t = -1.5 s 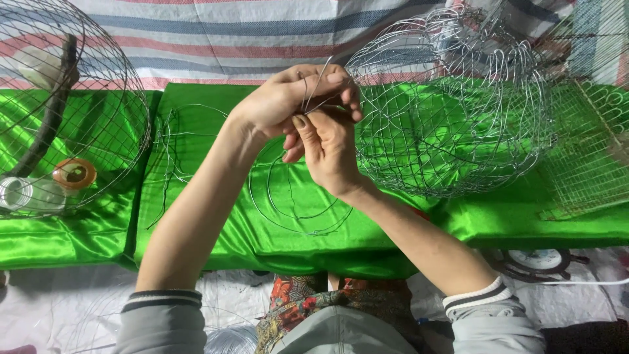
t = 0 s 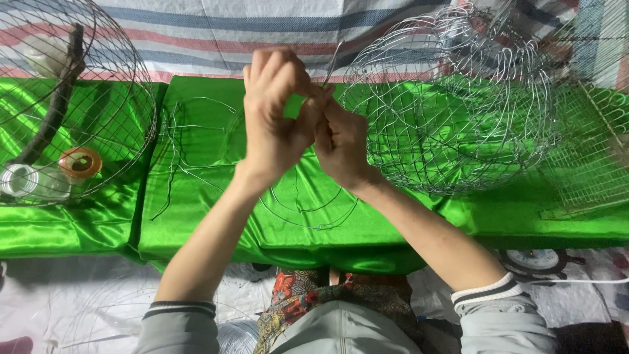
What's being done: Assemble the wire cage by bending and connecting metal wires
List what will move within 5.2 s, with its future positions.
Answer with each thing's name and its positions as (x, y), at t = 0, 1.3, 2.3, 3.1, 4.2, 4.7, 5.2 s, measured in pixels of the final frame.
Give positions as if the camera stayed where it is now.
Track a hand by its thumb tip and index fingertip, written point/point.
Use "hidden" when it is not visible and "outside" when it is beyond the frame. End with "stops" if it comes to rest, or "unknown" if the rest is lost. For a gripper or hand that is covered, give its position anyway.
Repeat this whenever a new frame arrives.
bunch of thin silver wire strands: (324, 88) (319, 111) (323, 106) (342, 126) (327, 119) (325, 88) (319, 95)
left hand: (326, 90)/(306, 101) (280, 141)/(280, 121) (269, 173)/(268, 164) (270, 171)/(271, 173) (321, 137)/(316, 99) (328, 97)/(329, 90) (329, 98)/(322, 86)
right hand: (313, 111)/(302, 112) (287, 105)/(288, 105) (295, 104)/(293, 104) (313, 145)/(314, 108) (304, 138)/(309, 119) (300, 158)/(307, 132) (316, 161)/(317, 161)

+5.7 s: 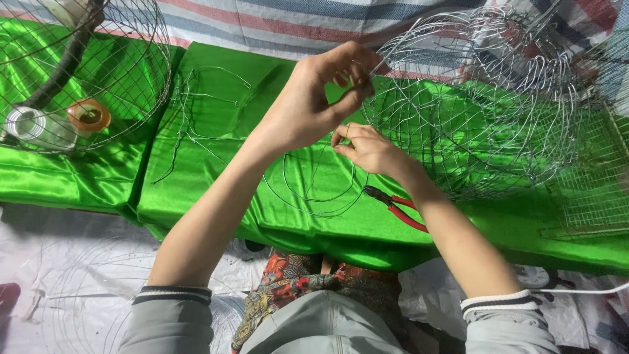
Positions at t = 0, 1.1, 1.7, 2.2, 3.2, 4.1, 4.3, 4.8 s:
bunch of thin silver wire strands: (362, 81) (356, 73) (341, 64) (339, 65) (339, 64) (338, 76) (334, 76) (332, 69)
left hand: (372, 87)/(382, 73) (359, 89)/(371, 72) (344, 84)/(351, 58) (341, 84)/(351, 66) (349, 85)/(352, 63) (345, 88)/(351, 78) (345, 89)/(350, 75) (344, 74)/(349, 62)
right hand: (336, 149)/(335, 148) (341, 142)/(344, 132) (344, 142)/(340, 147) (345, 142)/(342, 152) (338, 140)/(343, 143) (351, 131)/(347, 145) (354, 130)/(349, 146) (351, 131)/(349, 150)

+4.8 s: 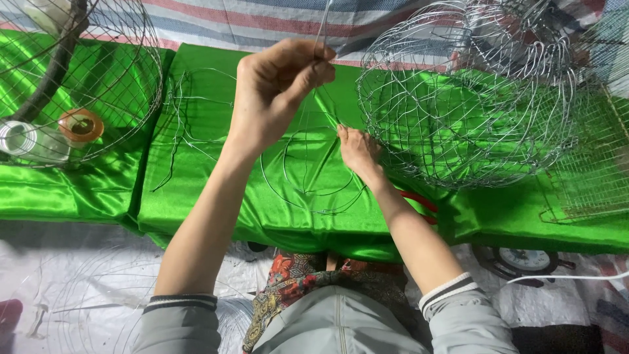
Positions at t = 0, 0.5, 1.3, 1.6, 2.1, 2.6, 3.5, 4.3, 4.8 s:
bunch of thin silver wire strands: (314, 65) (329, 61) (314, 79) (301, 76) (302, 85) (295, 91) (292, 88) (299, 88) (329, 72)
left hand: (327, 69)/(331, 57) (342, 70)/(345, 32) (324, 90)/(333, 72) (312, 83)/(322, 63) (316, 98)/(325, 75) (312, 108)/(318, 85) (309, 111)/(314, 91) (310, 123)/(315, 98) (312, 126)/(315, 112)
right hand: (341, 126)/(340, 145) (333, 139)/(338, 135) (333, 151)/(341, 129) (337, 157)/(345, 130) (339, 157)/(344, 135) (351, 175)/(349, 171) (334, 172)/(335, 169) (323, 150)/(321, 145) (316, 80)/(315, 76)

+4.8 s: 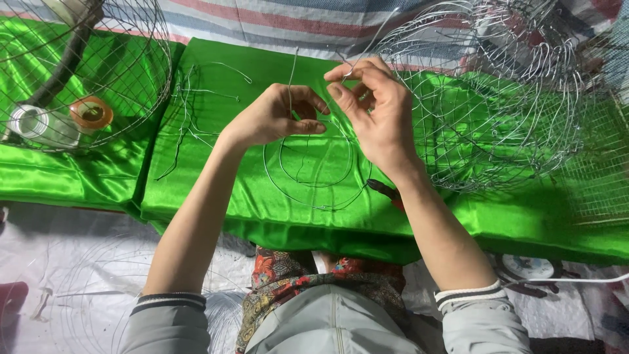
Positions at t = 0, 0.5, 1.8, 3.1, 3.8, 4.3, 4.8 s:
bunch of thin silver wire strands: (344, 79) (342, 73) (340, 65) (337, 58) (337, 53) (330, 59) (328, 64)
left hand: (325, 131)/(328, 117) (324, 81)/(317, 54) (340, 46)/(353, 36) (349, 15)/(342, 25) (353, 21)/(342, 32) (322, 41)/(329, 28) (330, 62)/(329, 53)
right hand: (331, 87)/(330, 83) (337, 83)/(330, 84) (323, 75)/(322, 60) (321, 58)/(317, 69) (331, 63)/(319, 69) (317, 70)/(321, 79) (322, 81)/(324, 76)

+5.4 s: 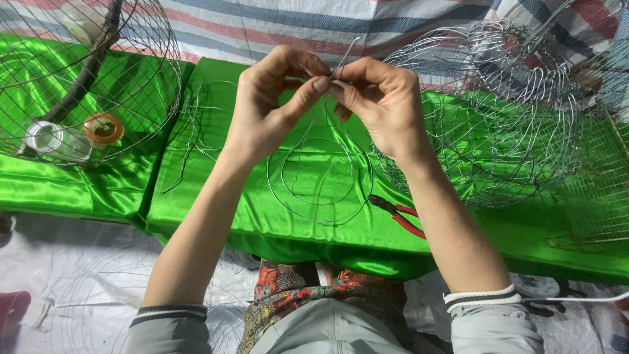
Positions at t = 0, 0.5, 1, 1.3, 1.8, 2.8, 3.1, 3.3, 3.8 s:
bunch of thin silver wire strands: (330, 81) (331, 74) (336, 68) (342, 73) (343, 75) (352, 74) (349, 80) (352, 81) (354, 84)
left hand: (327, 84)/(322, 75) (327, 77)/(324, 72) (327, 76)/(331, 72) (333, 81)/(336, 76) (333, 79)/(338, 74) (340, 89)/(341, 78) (343, 90)/(338, 89) (346, 91)/(344, 81) (349, 90)/(350, 73)
right hand: (328, 90)/(328, 84) (338, 74)/(336, 75) (339, 63)/(343, 62) (346, 68)/(345, 68) (352, 71)/(360, 70) (364, 62)/(338, 88) (359, 67)/(360, 76) (360, 72)/(364, 81) (356, 88)/(347, 99)

